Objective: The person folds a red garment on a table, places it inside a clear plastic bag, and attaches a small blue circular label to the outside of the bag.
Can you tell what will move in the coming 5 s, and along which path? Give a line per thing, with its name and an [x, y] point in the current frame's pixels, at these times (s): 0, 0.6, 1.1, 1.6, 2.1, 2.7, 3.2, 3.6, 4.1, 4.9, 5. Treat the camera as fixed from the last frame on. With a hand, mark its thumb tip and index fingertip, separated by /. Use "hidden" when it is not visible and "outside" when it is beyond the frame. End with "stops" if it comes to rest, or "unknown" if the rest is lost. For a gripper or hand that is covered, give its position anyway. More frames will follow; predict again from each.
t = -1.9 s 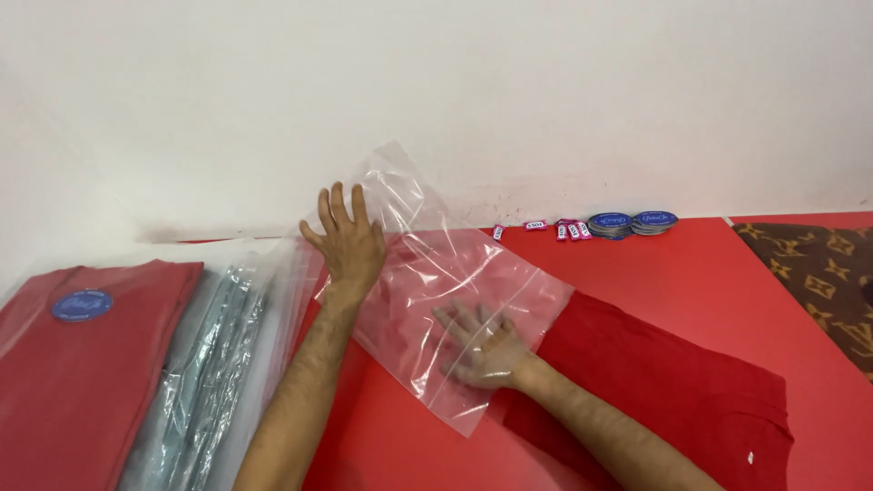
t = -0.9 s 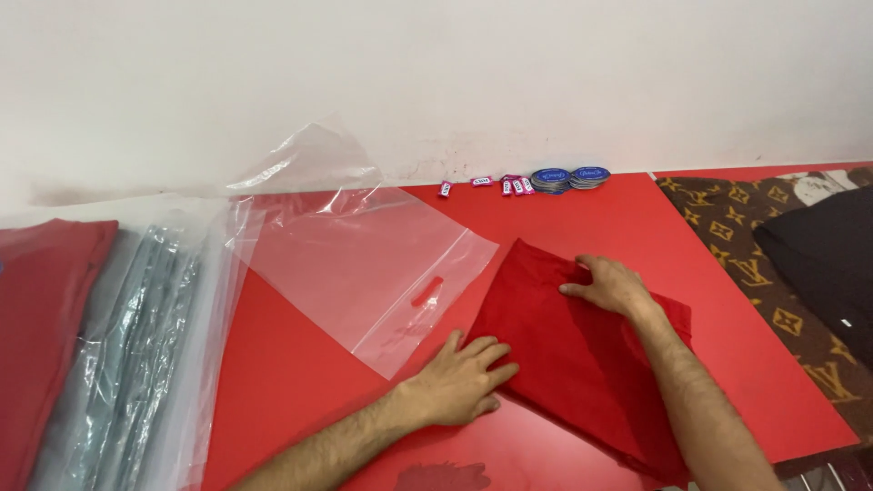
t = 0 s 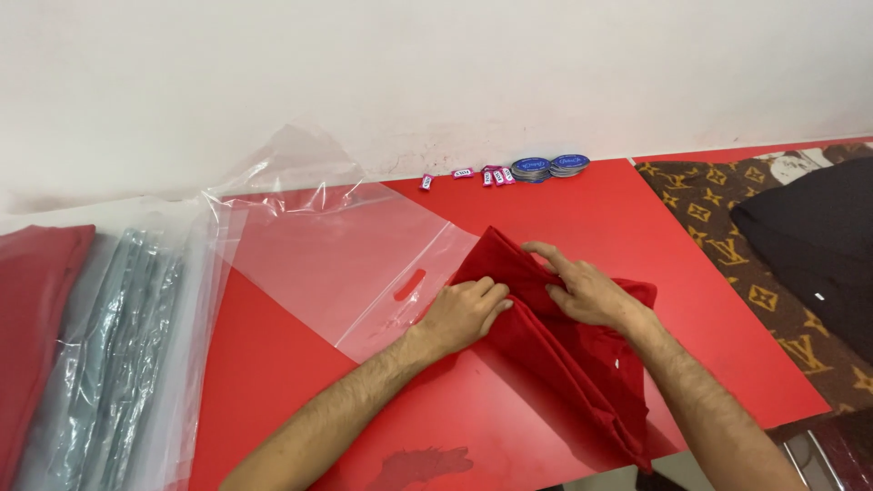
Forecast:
clear plastic zip bag: [344, 250] [344, 250] [343, 252] [348, 265] [355, 270] [350, 273] [353, 282] [359, 277] [322, 311] [374, 345] [375, 349]
folded red garment: [562, 334] [566, 346] [573, 342] [520, 347] [518, 358] [457, 314] [435, 323] [430, 341] [394, 320] [349, 325] [346, 339]
left hand: [508, 302]/[503, 298] [510, 286]/[501, 258] [411, 299]/[404, 299] [408, 296]/[411, 300] [431, 295]/[435, 296] [463, 312]/[455, 306] [391, 385]/[333, 333] [390, 348]/[396, 359] [413, 405]/[412, 407] [213, 320]/[234, 315] [197, 303]/[216, 298]
right hand: [556, 288]/[527, 249] [527, 312]/[523, 304] [548, 299]/[550, 304] [503, 312]/[496, 312] [479, 331]/[466, 325] [438, 311]/[441, 305] [434, 291]/[406, 264] [414, 292]/[416, 290] [384, 271]/[366, 261] [321, 292]/[320, 278] [298, 316]/[302, 302]

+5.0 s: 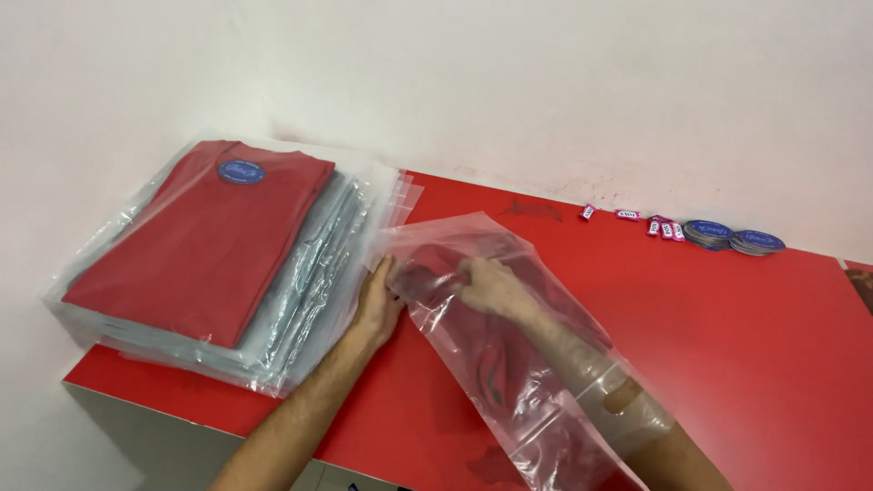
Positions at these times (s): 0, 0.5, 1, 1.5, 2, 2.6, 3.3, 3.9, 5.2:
clear plastic zip bag: [511, 348] [507, 345] [505, 345] [497, 344] [498, 354] [498, 355] [494, 339] [559, 345] [549, 343]
folded red garment: [498, 327] [492, 326] [489, 326] [480, 326] [482, 330] [486, 334] [476, 315] [538, 313] [528, 308]
left hand: [389, 251]/[393, 252] [382, 243]/[393, 240] [401, 271]/[392, 249] [394, 271]/[384, 246] [389, 269]/[380, 243] [395, 275]/[385, 259] [383, 256]/[385, 250] [431, 229]/[407, 197] [511, 281]/[491, 251]
right hand: [453, 292]/[456, 282] [415, 333]/[416, 286] [431, 308]/[436, 275] [452, 384]/[451, 320] [467, 465]/[435, 383] [498, 378]/[531, 320] [479, 375]/[489, 316] [550, 379]/[565, 332] [548, 366]/[584, 311]

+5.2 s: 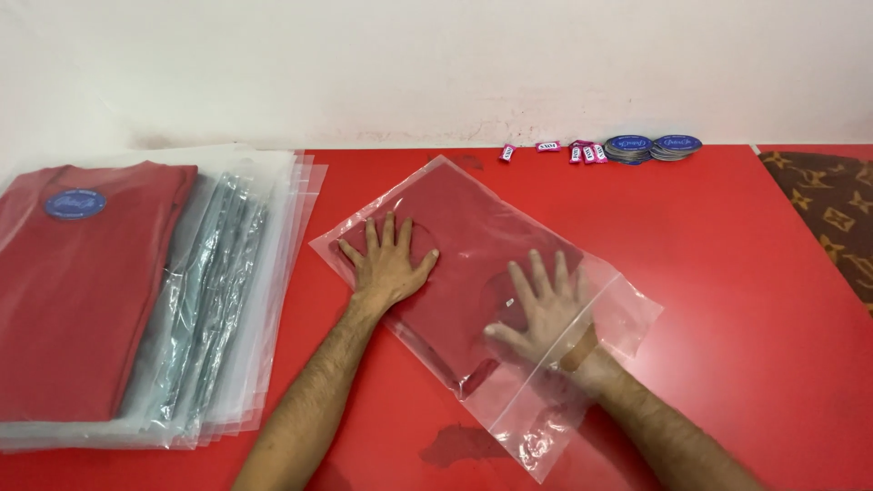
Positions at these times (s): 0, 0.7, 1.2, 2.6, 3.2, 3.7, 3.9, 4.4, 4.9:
clear plastic zip bag: [484, 307] [471, 290] [460, 308] [453, 306] [443, 308] [449, 302] stops
folded red garment: [457, 276] [434, 281] [424, 303] [421, 301] [420, 306] [423, 300] stops
blue oval label: hidden hidden hidden [625, 163] [596, 270] [508, 281] [497, 280] [493, 286] [492, 287]
left hand: [432, 252]/[408, 223] [428, 279]/[392, 250] [491, 282]/[488, 244] [475, 271]/[486, 248] [475, 270]/[489, 248] [474, 259]/[490, 235] [476, 261]/[492, 235] [487, 275]/[489, 241] [490, 277]/[487, 241]
right hand: [486, 332]/[513, 266] [527, 317]/[523, 270] [623, 198]/[624, 179] [630, 175]/[630, 169] [614, 262]/[605, 254] [521, 286]/[518, 274] [507, 288]/[503, 275] [495, 302]/[493, 284] [512, 318]/[531, 307]

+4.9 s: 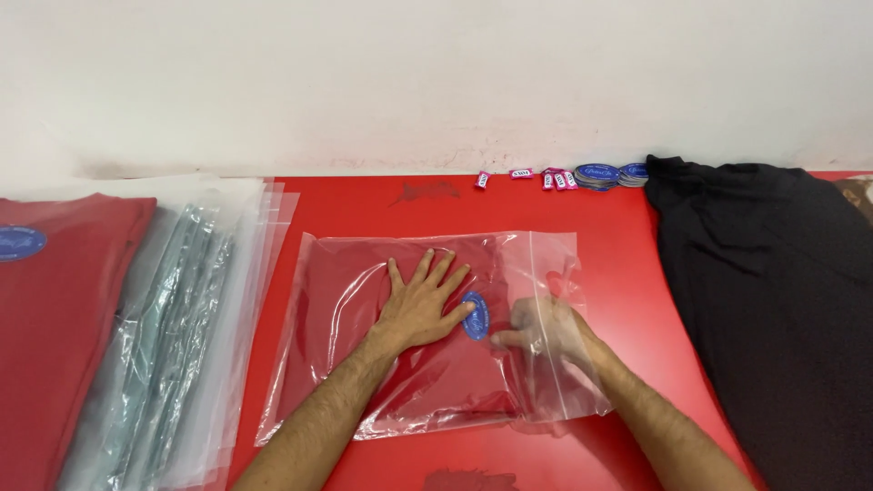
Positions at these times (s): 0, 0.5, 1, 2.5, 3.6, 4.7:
left hand: [471, 306]/[467, 268] [471, 307]/[467, 270] [464, 297]/[465, 266] [455, 285]/[443, 254] [460, 294]/[445, 257] [528, 273]/[531, 250]
right hand: [495, 347]/[513, 334] [507, 334]/[515, 339] [492, 330]/[494, 315] [473, 305]/[472, 260] [522, 401]/[492, 311] [539, 297]/[539, 271]

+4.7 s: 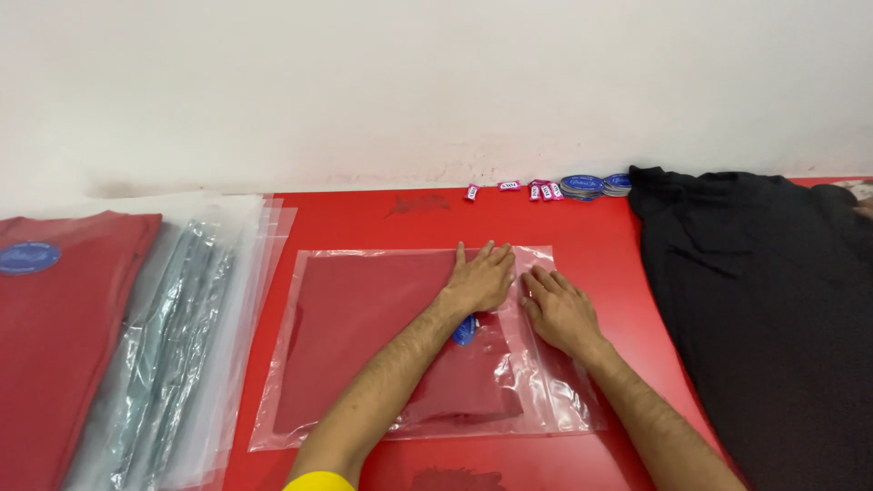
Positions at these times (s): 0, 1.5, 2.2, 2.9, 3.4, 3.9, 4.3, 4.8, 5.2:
folded red garment: [398, 344] [398, 337] [398, 339] [393, 336] [397, 333] stops
left hand: [512, 277]/[516, 256] [516, 246]/[496, 218] [517, 246]/[496, 219] [510, 230]/[495, 220] [535, 339]/[527, 298] [539, 337]/[527, 285] [544, 355]/[527, 297] stops
right hand: [523, 300]/[523, 275] [525, 304]/[520, 279] [519, 292]/[512, 268] [558, 404]/[557, 361] [563, 419]/[548, 405] [548, 435]/[547, 407] [549, 429]/[545, 406] [547, 429]/[541, 407] [541, 397]/[538, 375]

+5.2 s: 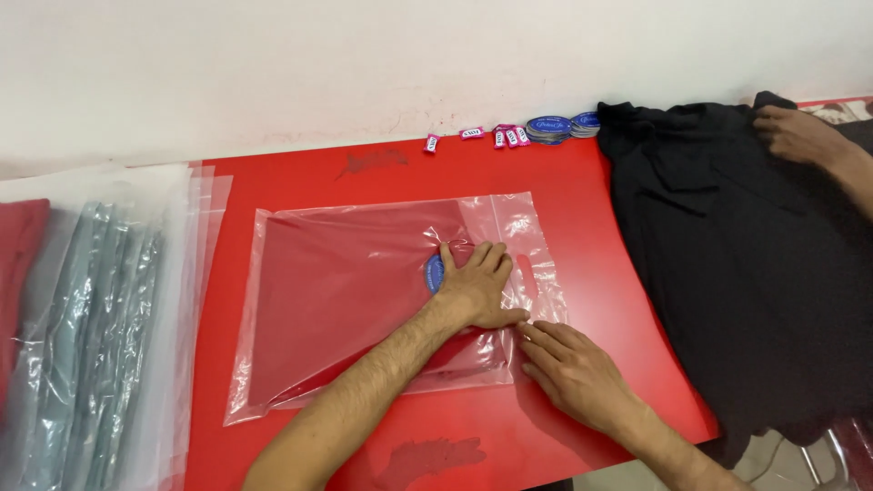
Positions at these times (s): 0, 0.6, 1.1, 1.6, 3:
clear plastic zip bag: [398, 303] [402, 297] [403, 295] [406, 293] [414, 287]
folded red garment: [371, 303] [375, 297] [376, 295] [378, 293] [385, 286]
left hand: [527, 314]/[509, 260] [523, 287]/[501, 234] [525, 288]/[505, 236] [518, 266]/[508, 237] [526, 252]/[515, 196]
right hand: [523, 362]/[520, 339] [529, 365]/[521, 342] [526, 352]/[524, 343] [520, 335]/[516, 305] [506, 314]/[513, 290]

